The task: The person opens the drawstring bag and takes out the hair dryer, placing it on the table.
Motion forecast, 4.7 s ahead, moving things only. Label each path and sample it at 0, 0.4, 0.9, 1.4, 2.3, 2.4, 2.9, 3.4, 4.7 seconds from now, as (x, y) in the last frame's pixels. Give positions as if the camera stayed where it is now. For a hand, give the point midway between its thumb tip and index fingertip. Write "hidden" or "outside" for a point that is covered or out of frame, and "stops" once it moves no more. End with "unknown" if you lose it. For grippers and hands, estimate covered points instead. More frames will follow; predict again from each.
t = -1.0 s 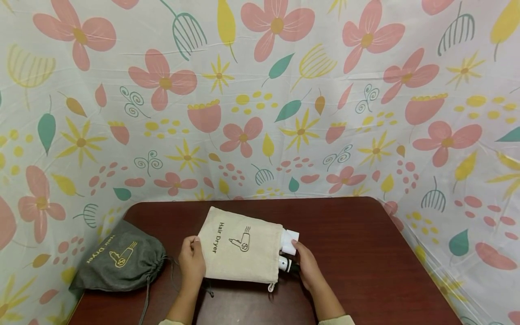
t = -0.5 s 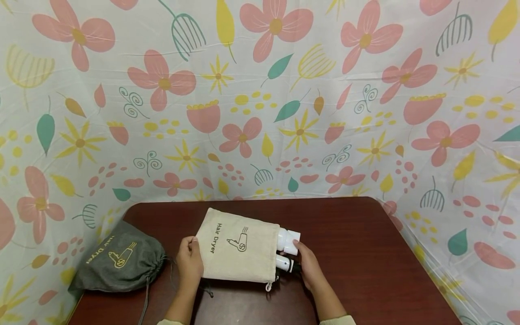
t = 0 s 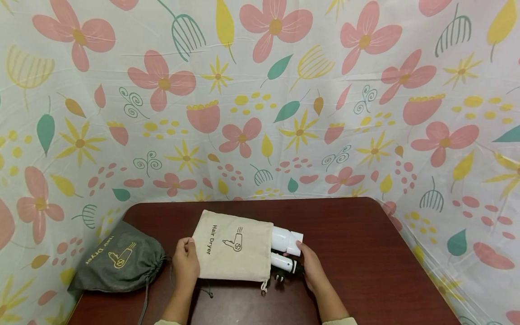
beige drawstring bag: (232, 246) (231, 245) (230, 245) (228, 244) (226, 244) (224, 243) (219, 240) (215, 238) (208, 231)
white folded hair dryer with black cord: (282, 247) (282, 246) (279, 245) (278, 245) (277, 244) (276, 244) (279, 242) (282, 240) (293, 233)
left hand: (201, 239) (198, 236) (203, 238) (232, 252) (240, 260) (239, 259) (234, 256) (229, 253) (223, 245)
right hand: (300, 244) (302, 245) (300, 244) (298, 244) (298, 243) (298, 243) (302, 243) (305, 241) (313, 238)

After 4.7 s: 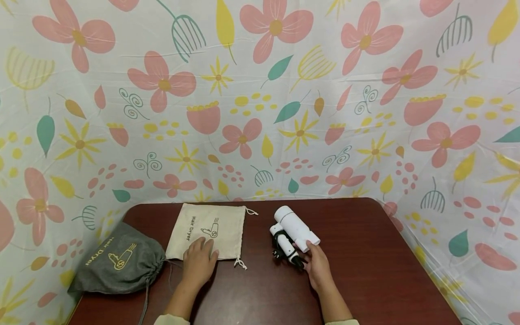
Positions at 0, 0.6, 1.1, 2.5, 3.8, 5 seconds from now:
beige drawstring bag: (208, 232) (205, 229) (204, 228) (201, 227) (197, 224) (189, 223)
white folded hair dryer with black cord: (293, 234) (295, 232) (295, 232) (295, 233) (301, 221) (305, 217)
left hand: (223, 246) (221, 243) (218, 242) (218, 249) (215, 244) (204, 236)
right hand: (313, 239) (314, 238) (320, 237) (314, 239) (317, 228) (321, 223)

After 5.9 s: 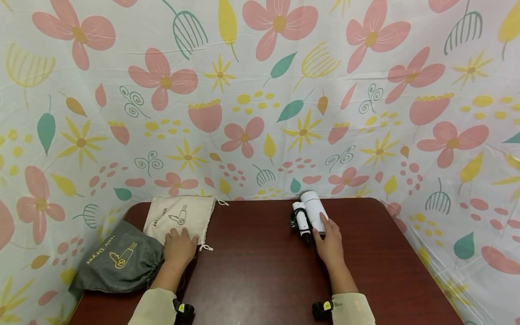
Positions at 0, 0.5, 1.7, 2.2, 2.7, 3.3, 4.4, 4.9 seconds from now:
beige drawstring bag: (180, 221) (176, 220) (164, 220) (161, 220) (160, 220) (157, 223) stops
left hand: (198, 233) (193, 233) (183, 239) (180, 233) (184, 227) (167, 217) (133, 235) (133, 242)
right hand: (327, 221) (328, 220) (333, 218) (334, 217) (336, 219) (341, 222) unknown

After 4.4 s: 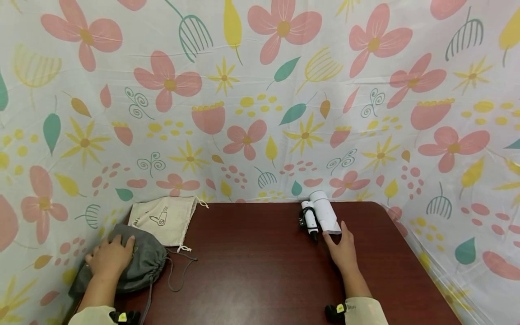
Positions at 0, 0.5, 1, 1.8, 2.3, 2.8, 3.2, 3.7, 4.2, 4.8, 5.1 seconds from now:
dark gray drawstring bag: (123, 263) (123, 266) (125, 275) (130, 279) (138, 281) (147, 285) (155, 288) (166, 289) (179, 288) (191, 286) (195, 285)
left hand: (135, 236) (134, 243) (136, 250) (141, 256) (147, 259) (156, 261) (165, 263) (177, 264) (192, 262) (205, 259) (209, 258)

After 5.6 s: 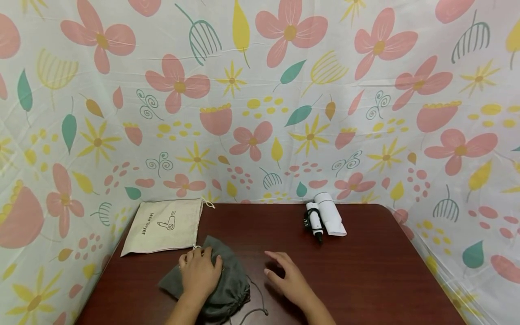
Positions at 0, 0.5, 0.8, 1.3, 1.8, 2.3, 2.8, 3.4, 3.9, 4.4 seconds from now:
dark gray drawstring bag: (210, 281) (219, 275) (222, 272) (225, 267) (226, 264) (226, 262) (230, 256) (237, 241) (245, 234) (247, 229)
left hand: (224, 253) (234, 249) (239, 247) (243, 244) (240, 265) (240, 281) (244, 277) (245, 267) (250, 260) (250, 255)
right hand: (272, 261) (258, 273) (254, 279) (253, 281) (254, 280) (257, 276) (259, 274) (265, 269) (269, 265) (270, 260)

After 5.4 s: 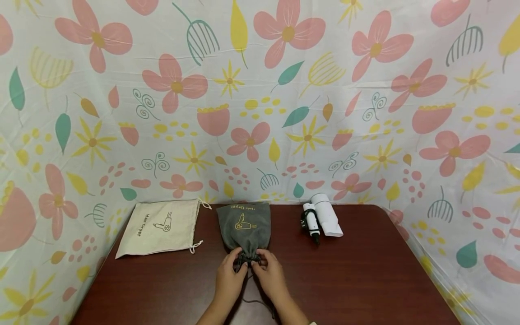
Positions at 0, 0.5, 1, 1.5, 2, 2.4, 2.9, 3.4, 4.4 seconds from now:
left hand: (253, 256) (253, 255) (253, 255) (252, 256) (251, 255) (249, 254) (247, 254) (244, 255) (241, 256)
right hand: (262, 256) (260, 256) (261, 256) (262, 256) (264, 256) (266, 256) (271, 255) (275, 254) (277, 254)

